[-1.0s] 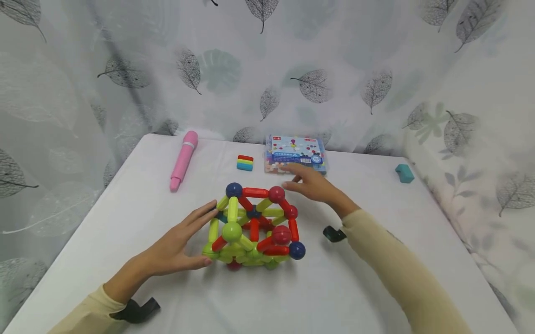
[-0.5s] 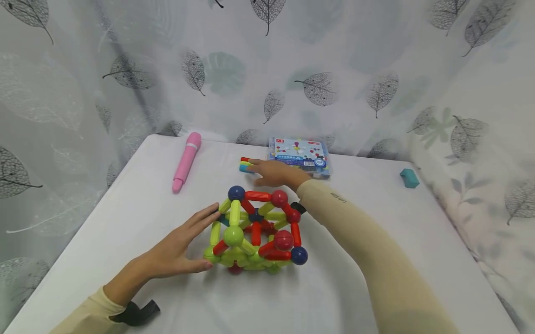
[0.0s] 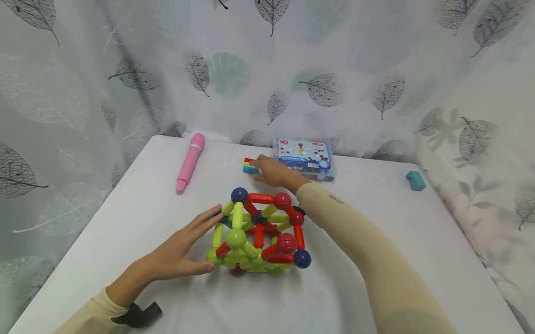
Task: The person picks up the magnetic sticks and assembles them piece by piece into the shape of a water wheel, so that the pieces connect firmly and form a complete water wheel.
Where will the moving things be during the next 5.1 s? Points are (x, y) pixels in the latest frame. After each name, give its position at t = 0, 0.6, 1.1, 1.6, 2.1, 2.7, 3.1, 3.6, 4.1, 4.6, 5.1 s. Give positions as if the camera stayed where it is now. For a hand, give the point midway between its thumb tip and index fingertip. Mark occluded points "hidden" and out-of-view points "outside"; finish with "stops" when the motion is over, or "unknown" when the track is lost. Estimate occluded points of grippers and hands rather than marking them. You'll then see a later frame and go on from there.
magnetic stick and ball structure: (258, 236) (258, 236) (258, 236) (258, 236) (258, 236) (258, 236) (258, 236) (259, 234) (280, 229) stops
blue magnetic stick: (251, 170) (253, 174) (273, 177) (313, 229) (304, 249) (297, 252) (297, 253) (297, 253) (318, 248) stops
left hand: (223, 241) (223, 241) (223, 242) (223, 242) (224, 243) (223, 242) (223, 242) (225, 242) (246, 235) (248, 232) (247, 168)
right hand: (253, 174) (257, 177) (280, 182) (320, 233) (311, 254) (301, 259) (303, 255) (305, 238) (322, 235) stops

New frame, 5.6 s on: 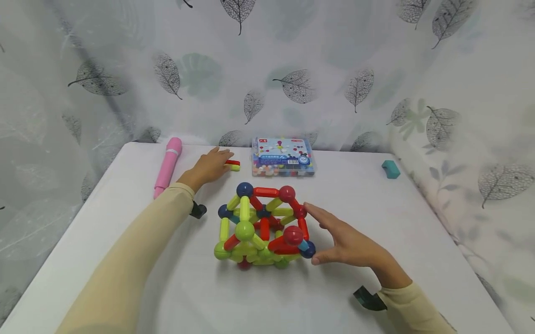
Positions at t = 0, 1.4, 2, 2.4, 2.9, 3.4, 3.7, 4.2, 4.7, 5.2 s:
lime green magnetic stick: (232, 167) (233, 174) (224, 182) (230, 193) (266, 226) (269, 231) stops
left hand: (234, 162) (231, 175) (223, 186) (229, 198) (264, 230) (267, 234) (267, 235) (266, 236) (267, 237) (264, 239)

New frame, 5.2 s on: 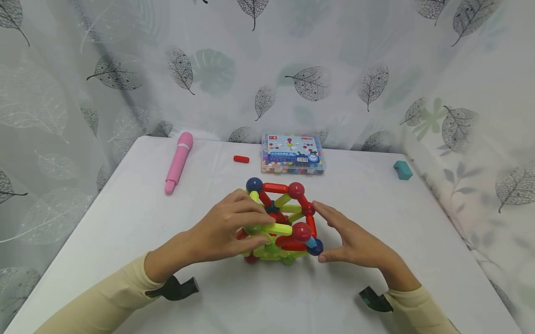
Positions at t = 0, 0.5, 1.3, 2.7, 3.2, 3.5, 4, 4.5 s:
red magnetic stick: (242, 159) (242, 159) (242, 159) (258, 174) (271, 184) (275, 190) (282, 193) (282, 196)
left hand: (273, 235) (268, 228) (244, 157) (256, 177) (269, 187) (276, 194) (283, 199) (284, 201)

